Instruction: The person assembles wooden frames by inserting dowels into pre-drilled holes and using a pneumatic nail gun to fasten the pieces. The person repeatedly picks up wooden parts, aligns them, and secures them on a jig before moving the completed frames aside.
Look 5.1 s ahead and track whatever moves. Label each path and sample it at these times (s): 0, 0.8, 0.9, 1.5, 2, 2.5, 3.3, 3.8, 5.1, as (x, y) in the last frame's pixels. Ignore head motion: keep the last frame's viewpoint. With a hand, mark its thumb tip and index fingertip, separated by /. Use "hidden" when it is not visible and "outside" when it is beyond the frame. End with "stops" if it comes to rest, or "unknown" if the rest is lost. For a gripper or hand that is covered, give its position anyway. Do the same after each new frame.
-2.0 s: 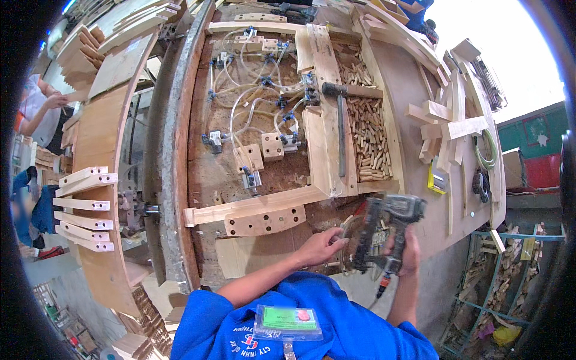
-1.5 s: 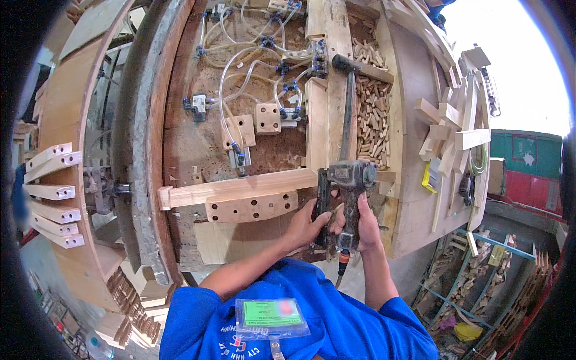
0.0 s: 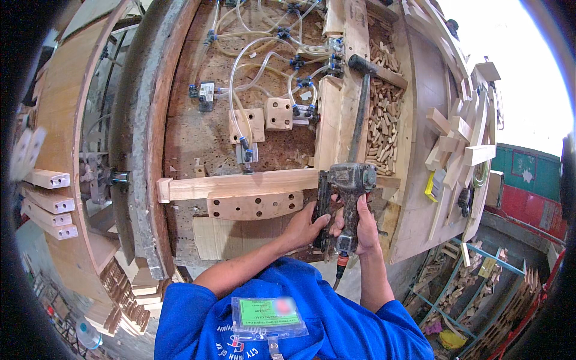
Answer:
pneumatic nail gun: (346, 200) (417, 232) (420, 228) (427, 236) stops
L-shaped wooden frame: (281, 181) (281, 181) (281, 181) (281, 181) (286, 174) (301, 181) (519, 122) (493, 134) (491, 138)
left hand: (327, 216)/(323, 204) (222, 110)/(212, 97) (209, 91)/(203, 85) (218, 157)/(210, 163) (236, 173)/(222, 170) (247, 175)/(221, 174) (459, 197)/(446, 176) (329, 154)/(326, 146) (245, 200)/(244, 191)
right hand: (365, 196)/(336, 199) (414, 229)/(414, 227) (417, 224)/(424, 223) (371, 230)/(379, 228) (365, 228)/(376, 224) (366, 232)/(380, 226) (431, 217)/(437, 205) (472, 159)/(475, 163) (438, 201)/(442, 194)

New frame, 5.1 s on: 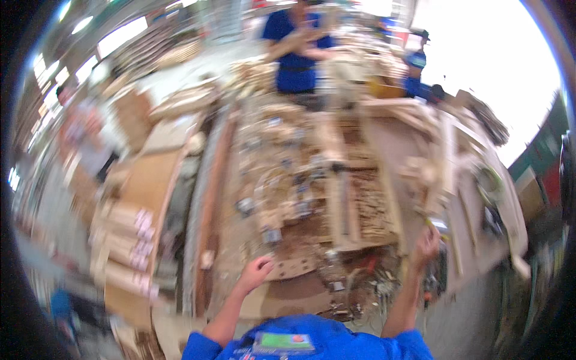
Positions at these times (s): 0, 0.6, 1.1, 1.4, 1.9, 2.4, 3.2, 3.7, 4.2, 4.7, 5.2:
long drilled wooden piece: (128, 286) (128, 286) (163, 292) (261, 302) (276, 301) (273, 304) (272, 306) (274, 306) (276, 305) (278, 300) (275, 305)
short drilled wooden piece: (128, 276) (128, 276) (164, 283) (261, 293) (277, 295) (275, 296) (274, 299) (275, 299) (277, 297) stops
small wooden dowel: hidden hidden hidden hidden hidden (367, 215) (319, 293) hidden hidden hidden hidden
small wooden dowel: hidden hidden hidden hidden hidden hidden hidden hidden hidden (342, 270) (328, 291)
left hand: (274, 264)/(274, 261) (131, 287)/(126, 274) (166, 297)/(158, 282) (265, 313)/(251, 298) (284, 307)/(281, 293) (283, 307)/(280, 292) (282, 307)/(279, 294) (283, 309)/(280, 297) (284, 308)/(280, 293) (276, 305)/(273, 287) (284, 306)/(279, 294)
right hand: (427, 229)/(431, 224) (338, 260)/(339, 256) (332, 281)/(335, 276) (371, 242)/(374, 240) (368, 209)/(373, 206) (368, 217)/(371, 214) (318, 293)/(319, 293) (333, 264)/(336, 267) (365, 207)/(365, 208) (343, 271)/(344, 268) (331, 293)/(330, 290)

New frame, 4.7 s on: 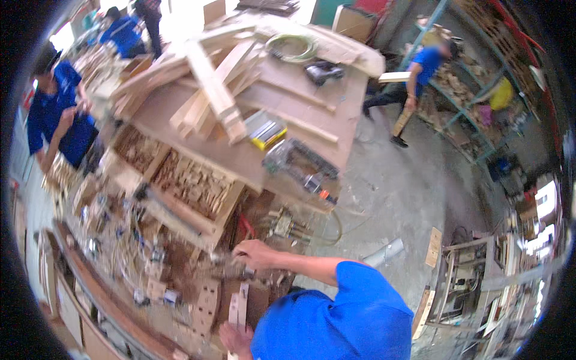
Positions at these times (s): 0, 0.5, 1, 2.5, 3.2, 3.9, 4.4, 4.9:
long drilled wooden piece: (242, 319) (242, 328) (242, 330) (182, 336) (175, 345) (167, 345) (178, 346) (86, 225)
short drilled wooden piece: (233, 319) (235, 322) (235, 325) (181, 280) (185, 317) (178, 319) (194, 320) (178, 262)
small wooden dowel: (236, 259) (250, 282) (248, 284) hidden hidden hidden hidden hidden
left hand: (245, 325)/(225, 319) (248, 323)/(232, 322) (247, 324)/(232, 322) (194, 340)/(160, 318) (194, 345)/(144, 339) (186, 359)/(157, 333) (197, 358)/(175, 339) (144, 317)/(108, 310)
right hand: (237, 259)/(235, 255) (254, 281)/(251, 279) (250, 284)/(247, 281) (197, 300)/(157, 267) (211, 321)/(163, 299) (205, 321)/(146, 301) (224, 326)/(171, 303) (147, 247)/(142, 209)

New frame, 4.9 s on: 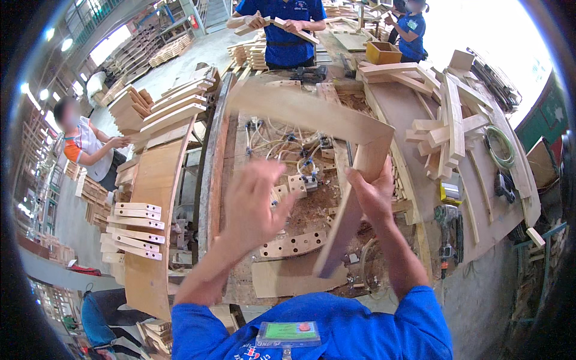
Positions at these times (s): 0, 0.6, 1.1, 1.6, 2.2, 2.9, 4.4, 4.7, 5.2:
long drilled wooden piece: (301, 110) (291, 234) (289, 230) (285, 236) (284, 236) (287, 232) stops
short drilled wooden piece: (355, 200) (322, 180) (327, 182) (330, 188) (326, 180) (327, 178) (332, 186) stops
left hand: (298, 201)/(280, 166) (273, 252)/(272, 235) (274, 244)/(272, 228) (242, 253)/(251, 238) (248, 243)/(252, 231) (251, 189)/(246, 186) (299, 259)/(293, 244) stops
right hand: (349, 171)/(367, 148) (320, 254)/(327, 245) (327, 244)/(332, 232) (355, 198)/(361, 190) (330, 206)/(344, 184) (330, 206)/(343, 183) (413, 245)/(412, 248) (417, 245)/(417, 248) (418, 245)/(416, 247)

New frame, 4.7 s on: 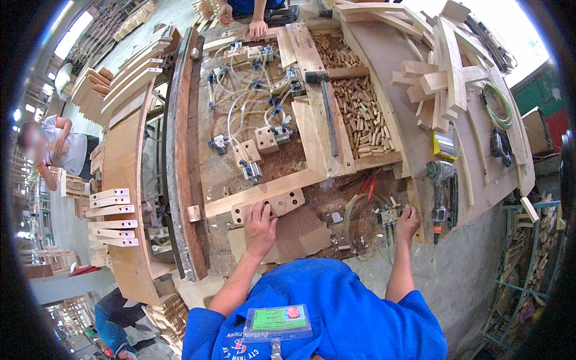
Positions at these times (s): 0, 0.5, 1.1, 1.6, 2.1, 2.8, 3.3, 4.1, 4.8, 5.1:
pneumatic nail gun: (442, 192) (442, 192) (442, 192) (442, 192) (442, 192) (442, 192) (442, 192) (451, 194) (345, 181) (341, 179)
left hand: (275, 221)/(269, 205) (274, 220)/(269, 204) (274, 221)/(268, 205) (275, 221)/(269, 205) (275, 221)/(269, 205) (275, 222)/(269, 206) (274, 223)/(268, 206) (307, 219)/(302, 209) (336, 202)/(333, 197) (333, 200)/(333, 195)
right hand: (408, 203)/(407, 205) (409, 203)/(407, 205) (407, 203)/(406, 206) (408, 203)/(407, 205) (407, 203)/(407, 203) (403, 205)/(408, 203) (406, 210)/(417, 203) (444, 192)/(452, 194) (357, 168)/(337, 179) (349, 167)/(333, 178)

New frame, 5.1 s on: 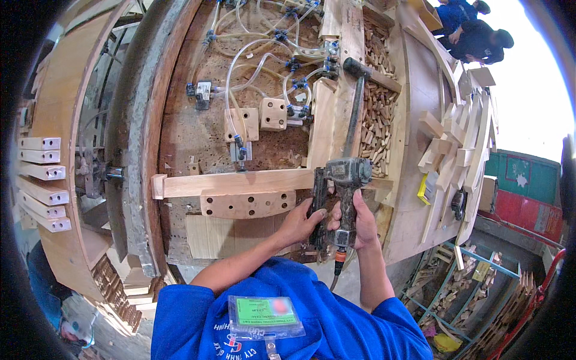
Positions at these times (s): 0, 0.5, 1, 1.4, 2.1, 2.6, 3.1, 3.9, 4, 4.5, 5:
pneumatic nail gun: (342, 196) (342, 196) (341, 195) (343, 198) (357, 213) (399, 235) (421, 232) (412, 235) stops
long drilled wooden piece: (238, 183) (238, 183) (238, 183) (238, 183) (238, 183) (238, 183) (238, 183) (238, 183) (238, 183) (248, 176) (249, 177)
left hand: (323, 211)/(320, 202) (323, 211)/(319, 201) (324, 211)/(320, 201) (323, 213)/(318, 203) (329, 220)/(325, 208) (209, 117)/(199, 104) (210, 98)/(200, 82) (212, 162)/(204, 161) (215, 167)/(206, 168) (231, 165)/(216, 167) (230, 155)/(211, 162)
right hand: (360, 191)/(335, 193) (357, 191)/(335, 193) (357, 190)/(334, 195) (358, 193)/(334, 195) (375, 211)/(354, 217) (405, 231)/(405, 227) (419, 232)/(431, 230) (361, 231)/(377, 227) (365, 231)/(380, 228) (363, 232)/(371, 230) (365, 234)/(374, 231)

